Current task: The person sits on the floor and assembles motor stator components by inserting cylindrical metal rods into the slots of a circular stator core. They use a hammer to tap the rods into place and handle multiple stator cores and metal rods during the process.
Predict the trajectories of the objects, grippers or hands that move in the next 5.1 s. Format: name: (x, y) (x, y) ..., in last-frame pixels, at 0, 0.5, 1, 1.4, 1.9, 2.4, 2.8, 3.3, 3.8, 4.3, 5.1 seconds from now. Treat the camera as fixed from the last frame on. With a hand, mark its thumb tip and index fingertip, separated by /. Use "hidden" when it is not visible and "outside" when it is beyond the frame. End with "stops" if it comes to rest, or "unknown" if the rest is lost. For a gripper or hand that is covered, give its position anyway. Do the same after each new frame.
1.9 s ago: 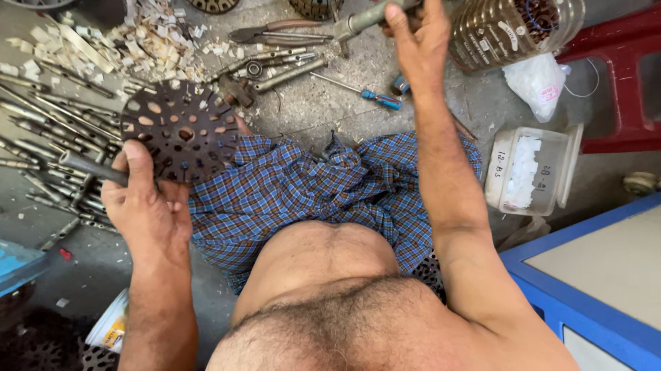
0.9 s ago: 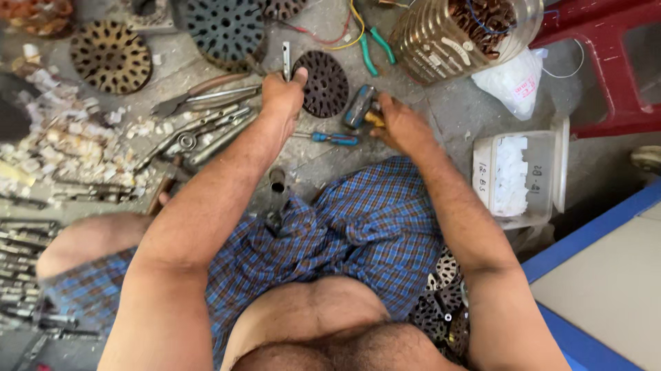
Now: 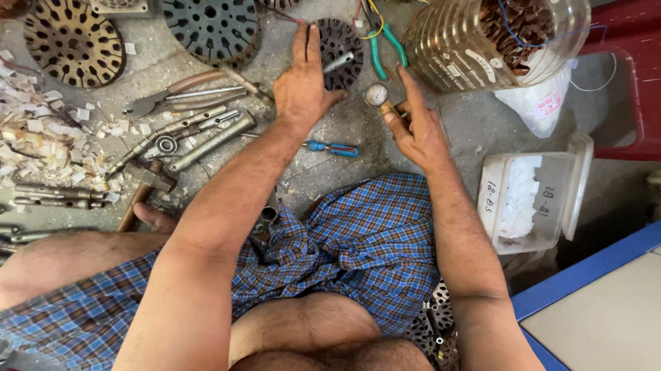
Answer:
dark slotted stator core: (333, 55) (321, 73) (320, 52) (320, 52) (317, 52) (320, 57) (318, 61) (321, 59) (329, 53) (324, 59) (336, 61)
steel shaft with holes: (337, 63) (323, 86) (284, 28) hidden hidden hidden hidden hidden hidden hidden (259, 76)
blue-headed hammer with wooden handle: (384, 103) (387, 98) (367, 38) (331, 48) (331, 44) (326, 38) (328, 50) (328, 44) (348, 31) (325, 46) (392, 50)
left hand: (345, 100)/(306, 27) (329, 117)/(303, 45) (302, 43)/(273, 6) (288, 83)/(273, 41) (328, 96)/(280, 14) (324, 96)/(282, 23) (324, 97)/(283, 25) (325, 94)/(286, 22) (328, 92)/(291, 19) (330, 92)/(292, 20) (337, 90)/(317, 39)
right hand: (386, 117)/(404, 68) (391, 112)/(410, 65) (368, 59)/(396, 11) (334, 67)/(336, 16) (342, 60)/(350, 13) (333, 55)/(333, 4) (330, 66)/(330, 15) (332, 60)/(335, 13) (345, 53)/(354, 7) (328, 57)/(329, 7) (390, 65)/(428, 27)

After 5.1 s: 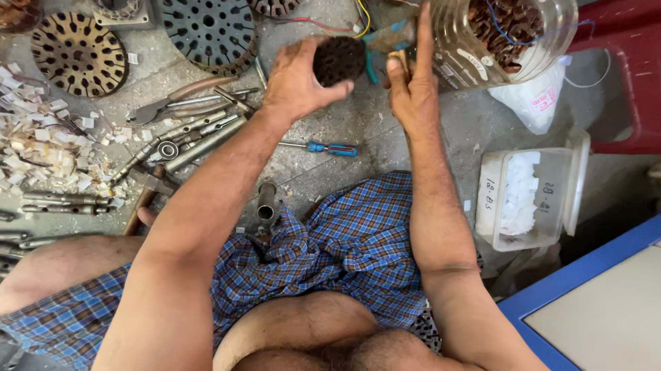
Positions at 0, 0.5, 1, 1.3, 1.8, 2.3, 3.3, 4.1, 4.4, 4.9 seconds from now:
dark slotted stator core: (339, 61) (322, 69) (325, 74) (328, 77) (323, 69) (319, 64) (319, 64) (311, 62) (300, 62) (283, 71)
steel shaft with holes: (261, 72) (261, 72) (261, 72) (261, 72) (261, 72) (261, 72) (272, 89) (350, 24) (344, 29) (336, 44)
blue-headed hammer with wooden handle: (393, 45) (383, 57) (349, 62) (340, 69) (331, 87) (351, 130) (341, 136) stops
left hand: (341, 88)/(320, 39) (308, 59)/(290, 63) (328, 116)/(292, 42) (328, 115)/(298, 46) (324, 115)/(293, 49) (160, 160)/(158, 153) (172, 151)/(170, 159) (274, 118)/(261, 96) (288, 89)/(254, 74) (271, 74)/(256, 74)
right hand: (392, 61)/(428, 21) (376, 70)/(409, 26) (348, 80)/(363, 39) (340, 76)/(351, 32) (347, 97)/(339, 54) (374, 128)/(364, 85) (268, 112)/(273, 99) (327, 52)/(340, 50) (325, 53)/(338, 50) (311, 57)/(314, 62)

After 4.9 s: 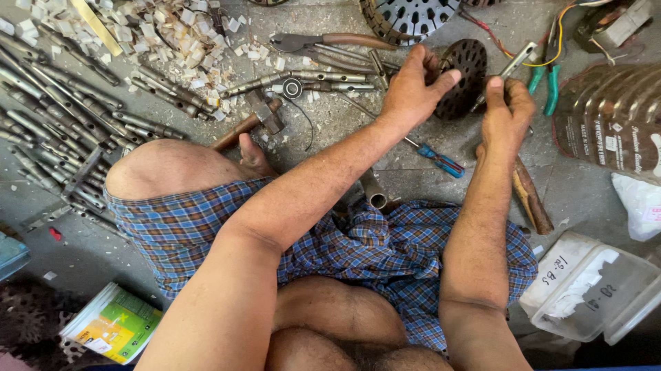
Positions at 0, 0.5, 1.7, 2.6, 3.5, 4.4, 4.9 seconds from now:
dark slotted stator core: (461, 78) (477, 75) (492, 59) (456, 75) (466, 80) (455, 82) (463, 101)
steel shaft with holes: (506, 74) (524, 81) (545, 81) (502, 97) (328, 77) (392, 55) (491, 108)
left hand: (457, 78)/(435, 68) (464, 80)/(453, 55) (479, 77)/(481, 46) (448, 81)/(446, 62) (454, 81)/(447, 62) (456, 76)/(444, 64) (455, 104)/(448, 87)
right hand: (494, 79)/(491, 84) (506, 79)/(534, 69) (507, 84)/(531, 74) (460, 97)/(473, 82) (340, 82)/(327, 66) (410, 59)/(415, 49) (472, 112)/(485, 101)

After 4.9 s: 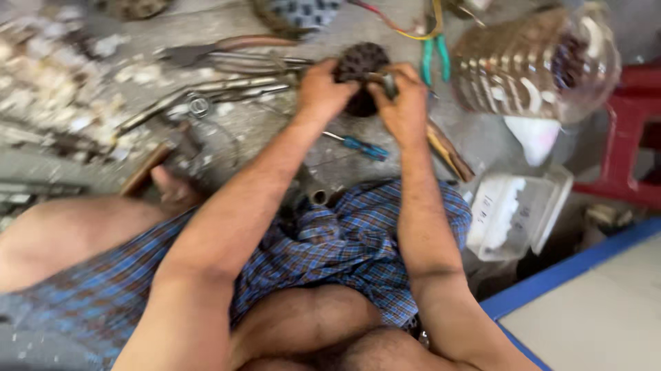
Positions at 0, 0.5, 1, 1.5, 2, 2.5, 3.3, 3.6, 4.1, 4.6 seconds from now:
steel shaft with holes: (384, 82) (389, 82) (404, 78) (400, 81) (396, 85) (396, 89) (399, 94) (403, 87) (412, 92) (415, 83)
left hand: (354, 82)/(345, 66) (356, 85)/(348, 69) (359, 85)/(349, 68) (362, 87)/(349, 68) (367, 92)/(355, 73) (367, 92)/(356, 76) (368, 92)/(358, 74) (371, 94)/(361, 77) (370, 94)/(361, 78) (366, 93)/(356, 78)
right hand: (372, 87)/(380, 75) (375, 91)/(379, 78) (374, 82)/(381, 71) (378, 80)/(381, 70) (380, 82)/(385, 69) (378, 86)/(384, 77) (379, 92)/(381, 81) (381, 90)/(385, 84) (383, 92)/(387, 90) (395, 83)/(400, 78)

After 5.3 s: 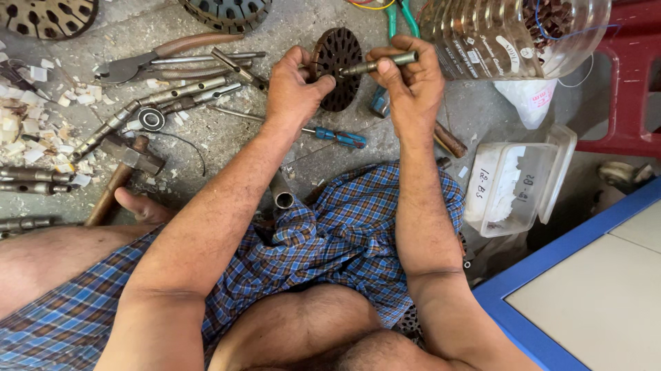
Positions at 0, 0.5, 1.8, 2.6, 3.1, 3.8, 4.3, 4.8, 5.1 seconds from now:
dark slotted stator core: (337, 69) (335, 72) (341, 85) (337, 95) (340, 91) (346, 92) (347, 96) (340, 100) (340, 99)
steel shaft with holes: (379, 64) (366, 78) (375, 79) (371, 104) (370, 107) (368, 117) (376, 104) (367, 109) (357, 107)
left hand: (331, 81)/(318, 67) (331, 84)/(317, 69) (335, 94)/(318, 66) (332, 88)/(313, 69) (334, 85)/(317, 62) (339, 88)/(325, 64) (343, 92)/(329, 65) (335, 90)/(318, 65) (337, 91)/(320, 67)
right hand: (383, 62)/(395, 42) (364, 83)/(367, 72) (370, 86)/(387, 37) (366, 113)/(354, 97) (361, 115)/(361, 88) (363, 125)/(364, 101) (373, 113)/(368, 93) (362, 113)/(366, 101) (364, 118)/(361, 110)

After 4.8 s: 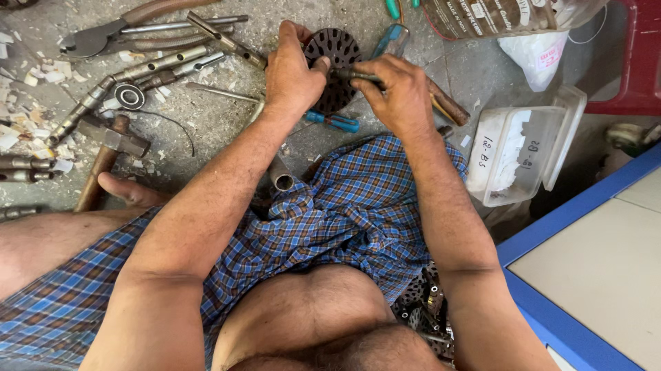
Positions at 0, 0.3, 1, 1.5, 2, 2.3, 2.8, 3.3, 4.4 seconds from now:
dark slotted stator core: (332, 69) (332, 68) (343, 79) (413, 39) (508, 36) (566, 44) (623, 60) (606, 58) (475, 106)
steel shaft with holes: (360, 76) (350, 75) (365, 87) (429, 99) (522, 118) (591, 134) (632, 153) (652, 161) (518, 161)
left hand: (326, 59)/(306, 32) (328, 59)/(308, 34) (346, 71)/(334, 70) (403, 36)/(389, 12) (477, 65)/(445, 24) (535, 80)/(489, 16) (590, 100)/(531, 14) (575, 71)/(535, 7) (486, 97)/(460, 63)
right hand: (355, 82)/(359, 68) (357, 86)/(354, 78) (379, 97)/(377, 89) (420, 120)/(442, 97) (495, 147)/(547, 129) (552, 170)/(602, 166) (572, 196)/(616, 187) (599, 193)/(660, 183) (499, 179)/(535, 155)

